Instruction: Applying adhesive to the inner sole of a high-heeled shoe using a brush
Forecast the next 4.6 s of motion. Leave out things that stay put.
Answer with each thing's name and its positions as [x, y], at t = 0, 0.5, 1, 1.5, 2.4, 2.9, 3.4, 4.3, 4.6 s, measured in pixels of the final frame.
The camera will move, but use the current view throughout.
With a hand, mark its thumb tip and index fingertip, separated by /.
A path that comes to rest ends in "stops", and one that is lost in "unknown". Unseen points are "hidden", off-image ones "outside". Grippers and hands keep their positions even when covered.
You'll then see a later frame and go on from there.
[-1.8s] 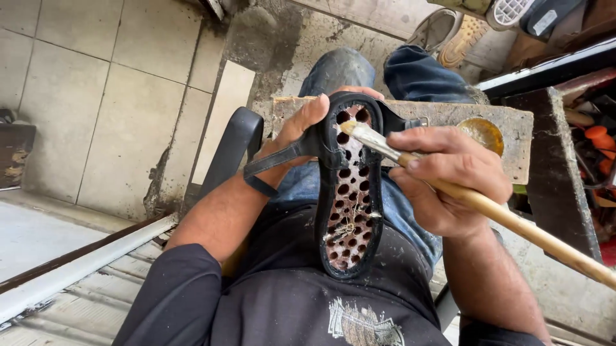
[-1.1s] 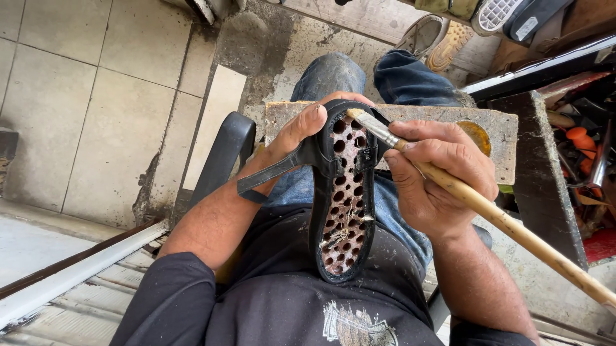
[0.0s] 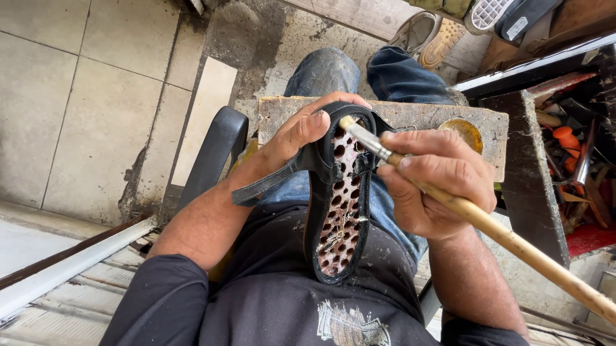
black sandal with perforated inner sole: [342, 191] [340, 191] [341, 190] [340, 191] [344, 188] [326, 162] [335, 175] [351, 184] [351, 184]
long wooden-handled glue brush: [481, 219] [490, 201] [498, 183] [488, 198] [485, 169] [568, 172] [551, 182] [492, 195] [502, 211]
left hand: [327, 116]/[367, 109] [329, 118]/[362, 106] [329, 118]/[362, 105] [327, 114]/[365, 107] [334, 112]/[369, 106] [303, 93]/[336, 93] [319, 121]/[344, 123] [334, 159]/[371, 121] [334, 162]/[367, 117]
right hand: [385, 168]/[405, 168] [399, 150]/[422, 156] [408, 144]/[435, 152] [397, 152]/[423, 157] [388, 186]/[399, 184] [469, 152]/[472, 151] [520, 160]/[527, 164] [417, 168]/[425, 173] [423, 162]/[432, 169]

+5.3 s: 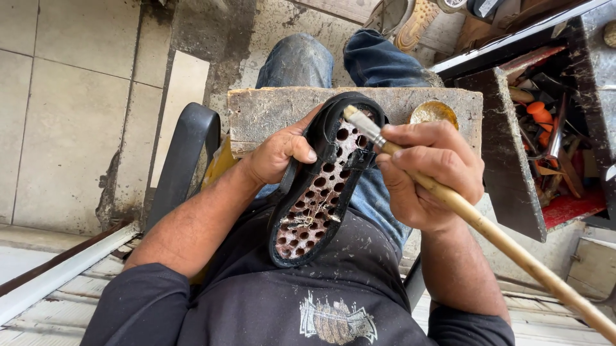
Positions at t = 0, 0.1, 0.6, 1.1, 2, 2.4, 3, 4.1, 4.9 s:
long wooden-handled glue brush: [474, 217] [474, 219] [486, 212] [484, 210] [486, 198] [495, 188] [496, 150] [464, 159] [434, 227]
left hand: [310, 158]/[340, 107] [308, 158]/[339, 106] [312, 158]/[337, 106] [312, 156]/[339, 105] [310, 155]/[337, 105] [314, 156]/[339, 107] [311, 155]/[334, 103] [310, 152]/[339, 110] [310, 146]/[316, 152]
right hand: [384, 157]/[397, 160] [386, 155]/[397, 160] [390, 147]/[410, 152] [388, 143]/[400, 152] [389, 142]/[401, 149] [396, 130]/[415, 137] [400, 129]/[423, 140] [379, 159]/[388, 161] [346, 211]/[358, 217]

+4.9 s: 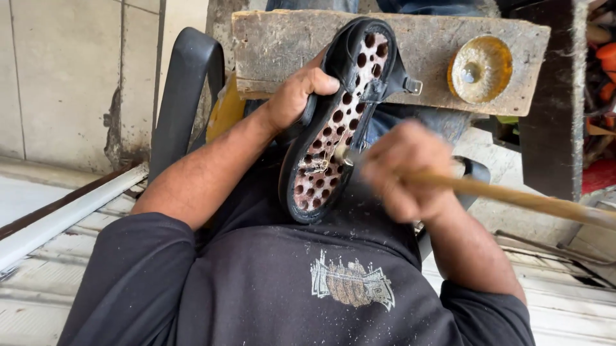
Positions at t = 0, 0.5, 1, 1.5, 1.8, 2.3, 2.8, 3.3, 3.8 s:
black sandal with perforated inner sole: [340, 120] [338, 111] [335, 68] [336, 99] [335, 103] [349, 102] [356, 28] outside outside
long wooden-handled glue brush: [481, 189] [508, 166] [528, 142] [451, 198] [465, 180] [484, 174] outside outside [524, 164]
left hand: [329, 85]/[337, 93] [328, 72]/[340, 55] [295, 104]/[284, 30] [303, 146]/[274, 97] [303, 145]/[273, 101] [320, 141]/[289, 97] [326, 95]/[283, 34] outside outside
right hand: [372, 165]/[387, 173] [431, 117]/[441, 130] [435, 97]/[450, 99] [365, 121]/[369, 128] [397, 94]/[399, 105] [373, 119]/[378, 133] [516, 140]/[523, 135] [553, 123]/[559, 120] [526, 154]/[512, 163]

